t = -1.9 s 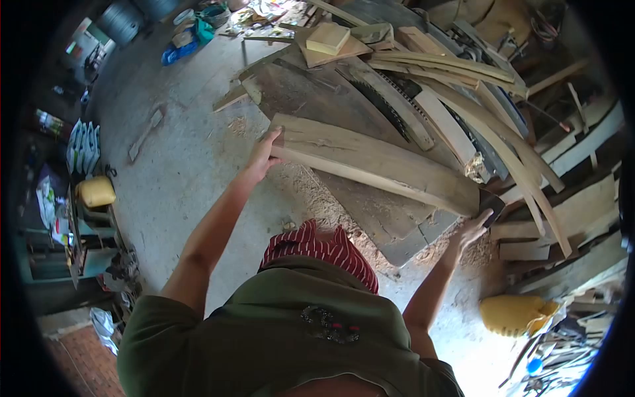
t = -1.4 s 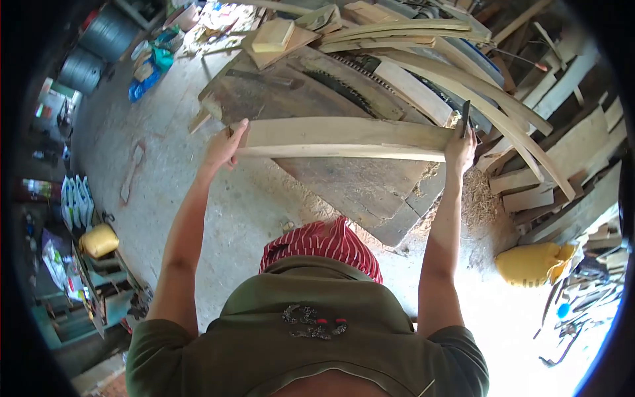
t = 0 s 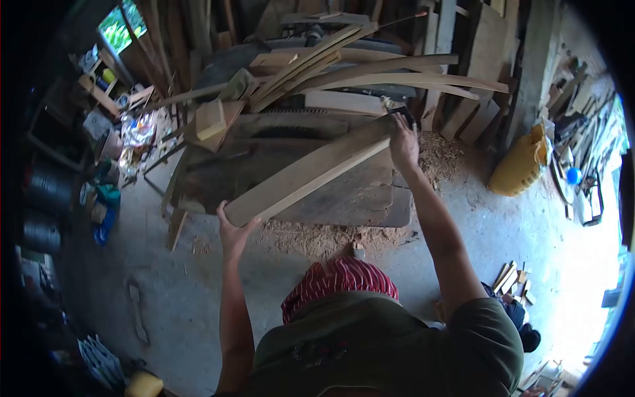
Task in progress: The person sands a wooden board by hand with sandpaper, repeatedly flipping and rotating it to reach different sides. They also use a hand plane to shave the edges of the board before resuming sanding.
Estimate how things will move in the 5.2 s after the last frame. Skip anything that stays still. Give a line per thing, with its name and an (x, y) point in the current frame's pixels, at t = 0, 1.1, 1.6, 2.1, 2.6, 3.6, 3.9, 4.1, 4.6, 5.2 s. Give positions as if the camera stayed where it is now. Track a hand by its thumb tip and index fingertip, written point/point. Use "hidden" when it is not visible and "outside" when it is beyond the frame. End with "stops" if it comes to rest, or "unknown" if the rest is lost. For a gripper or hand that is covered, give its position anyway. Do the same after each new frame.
dark folded sandpaper: (401, 119) (377, 124) (369, 138) (397, 125) (410, 118) (379, 120) (344, 144) (403, 109) (405, 101) (386, 108)
right hand: (390, 131)/(388, 117) (380, 138)/(378, 118) (380, 150)/(376, 128) (396, 140)/(395, 119) (406, 123)/(403, 113) (383, 129)/(381, 115) (354, 153)/(345, 136) (394, 121)/(389, 104) (402, 114)/(402, 101) (374, 115)/(371, 102)

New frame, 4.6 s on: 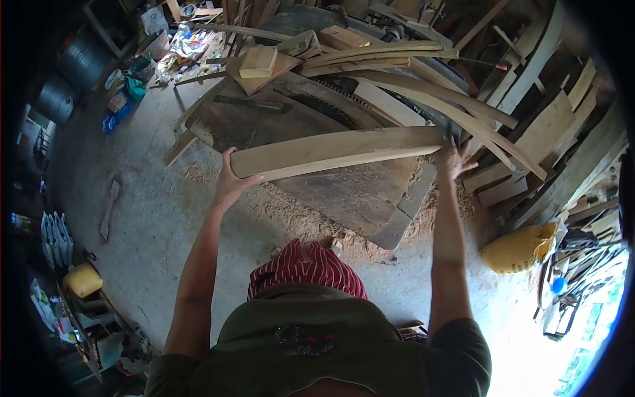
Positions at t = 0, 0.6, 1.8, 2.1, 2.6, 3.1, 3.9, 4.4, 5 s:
long thick wooden board: (337, 150) (315, 153) (314, 152) (332, 165) (358, 151) (359, 154) (340, 166) (332, 169) (334, 170)
dark folded sandpaper: (449, 137) (429, 134) (394, 141) (398, 145) (450, 135) (452, 144) (375, 143) (255, 172) (251, 177)
left hand: (261, 176)/(235, 148) (255, 183)/(239, 150) (258, 182)/(246, 157) (263, 208)/(253, 181) (252, 195)/(247, 175) (246, 173)/(242, 173) (245, 172)/(255, 180) (239, 189)/(248, 183) (222, 192)/(234, 191)
right hand: (440, 147)/(446, 135) (414, 135)/(417, 121) (377, 153)/(381, 132) (396, 155)/(401, 137) (456, 133)/(447, 140) (453, 142)/(450, 142) (372, 153)/(370, 139) (272, 185)/(261, 163) (255, 195)/(248, 174)

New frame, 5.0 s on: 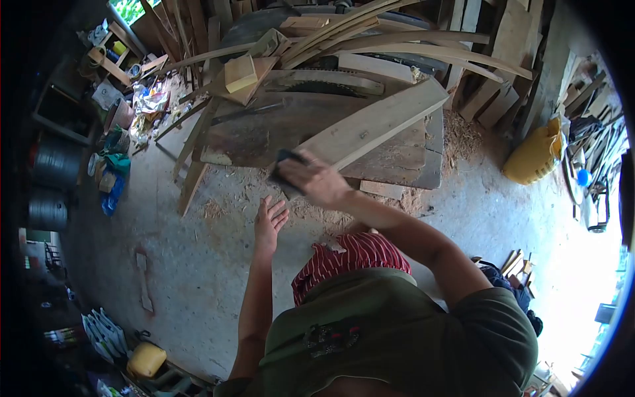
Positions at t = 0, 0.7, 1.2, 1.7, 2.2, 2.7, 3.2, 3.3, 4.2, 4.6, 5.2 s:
long thick wooden board: (369, 129) (369, 129) (377, 121) (383, 116) (383, 115) (390, 110) (389, 108) (387, 110) (388, 110) (386, 113) (378, 121)
dark folded sandpaper: (289, 171) (395, 112) (419, 102) (426, 99) (431, 94) (449, 94) (453, 91) (451, 84) (450, 84) (450, 91) (445, 86)
left hand: (262, 201)/(272, 197) (289, 155)/(267, 138) (313, 148)/(303, 137) (313, 148)/(302, 136) (314, 147)/(304, 135) (347, 153)/(328, 118) (370, 147)/(346, 112) (369, 148)/(345, 114) stops
right hand: (300, 186)/(285, 170) (404, 126)/(391, 110) (409, 117)/(413, 97) (419, 112)/(421, 94) (426, 104)/(428, 89) (442, 100)/(441, 88) (452, 98)/(447, 88) (448, 88)/(443, 79) (447, 88)/(441, 79) (448, 98)/(444, 86) (436, 91)/(438, 78)

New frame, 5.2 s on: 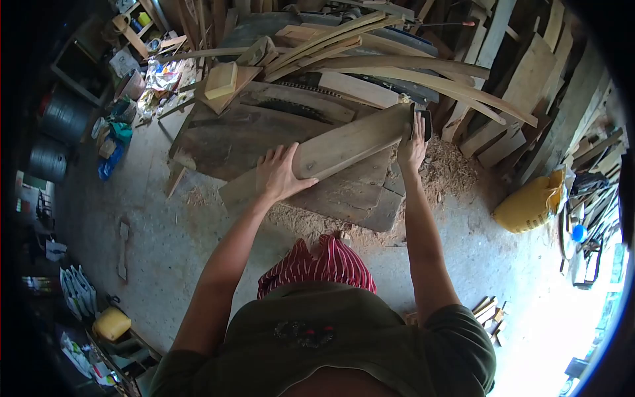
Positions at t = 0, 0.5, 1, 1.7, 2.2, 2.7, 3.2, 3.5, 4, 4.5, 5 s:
long thick wooden board: (323, 155) (312, 162) (312, 161) (314, 159) (311, 161) (309, 161) (310, 161) (310, 162) (307, 163) (299, 167) (287, 173)
dark folded sandpaper: (420, 123) (406, 116) (385, 110) (405, 101) (396, 118) (367, 137) (371, 142) (413, 121) (361, 143) (334, 156) (336, 143)
left hand: (311, 182)/(294, 144) (281, 200)/(256, 157) (278, 201)/(251, 165) (278, 199)/(252, 163) (277, 198)/(252, 162) (277, 198)/(251, 163) (277, 199)/(252, 164) (277, 199)/(252, 163) (278, 198)/(250, 164) (249, 225)/(218, 185) (249, 220)/(221, 185)
right hand: (407, 127)/(413, 113) (398, 124)/(398, 106) (370, 116)/(371, 113) (400, 108)/(399, 104) (391, 130)/(394, 113) (365, 152)/(364, 132) (370, 154)/(369, 132) (404, 125)/(409, 112) (358, 156)/(356, 136) (333, 170)/(327, 150) (327, 154)/(327, 135)

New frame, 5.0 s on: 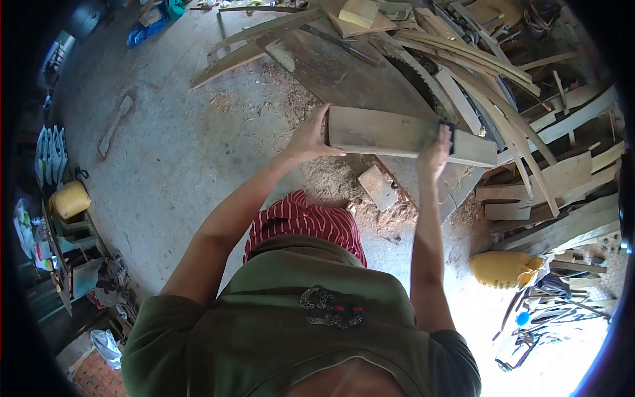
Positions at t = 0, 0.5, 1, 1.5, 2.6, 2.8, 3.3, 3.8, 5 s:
long thick wooden board: (413, 136) (417, 138) (417, 137) (437, 141) (458, 149) (459, 137) (450, 132) (444, 131) (423, 126)
dark folded sandpaper: (444, 136) (397, 109) (453, 142) (494, 161) (515, 167) (515, 149) (517, 147) (488, 136) (309, 166)
left hand: (342, 154)/(329, 103) (331, 159)/(328, 108) (340, 161)/(329, 106) (349, 154)/(340, 113) (343, 139)/(335, 123) (348, 102)/(339, 117) (352, 96)/(340, 119) (354, 94)/(343, 115) (309, 169)/(310, 166)
right hand: (432, 139)/(440, 125) (381, 129)/(383, 104) (441, 151)/(450, 132) (485, 163)/(494, 154) (517, 160)/(502, 163) (513, 143)/(499, 148) (507, 146)/(519, 141) (477, 148)/(484, 131) (358, 152)/(352, 154)

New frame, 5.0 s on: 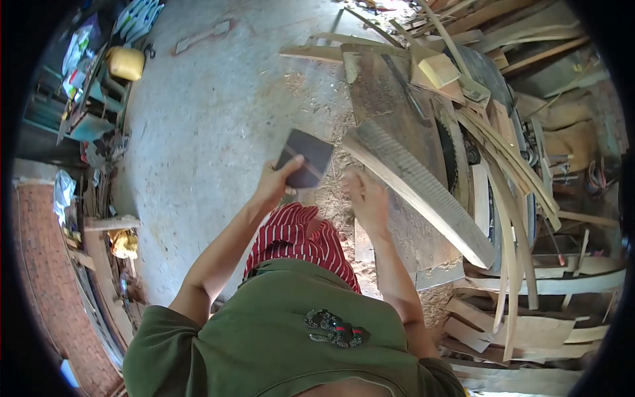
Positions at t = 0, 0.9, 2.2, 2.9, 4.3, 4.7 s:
long thick wooden board: (423, 189) (404, 174) (413, 181) (427, 184) (412, 170) (415, 173)
dark folded sandpaper: (305, 159) (340, 135) (345, 124) (328, 144) (350, 139) (353, 122)
left hand: (302, 160)/(306, 161) (330, 145)/(343, 139) (331, 144)/(338, 125) (325, 161)/(328, 155) (333, 150)/(348, 139) (335, 122)/(349, 115)
right hand: (349, 173)/(346, 175) (397, 147)/(402, 144) (399, 149)/(404, 147) (404, 149)/(408, 147) (401, 146)/(406, 141) (402, 147)/(407, 142)

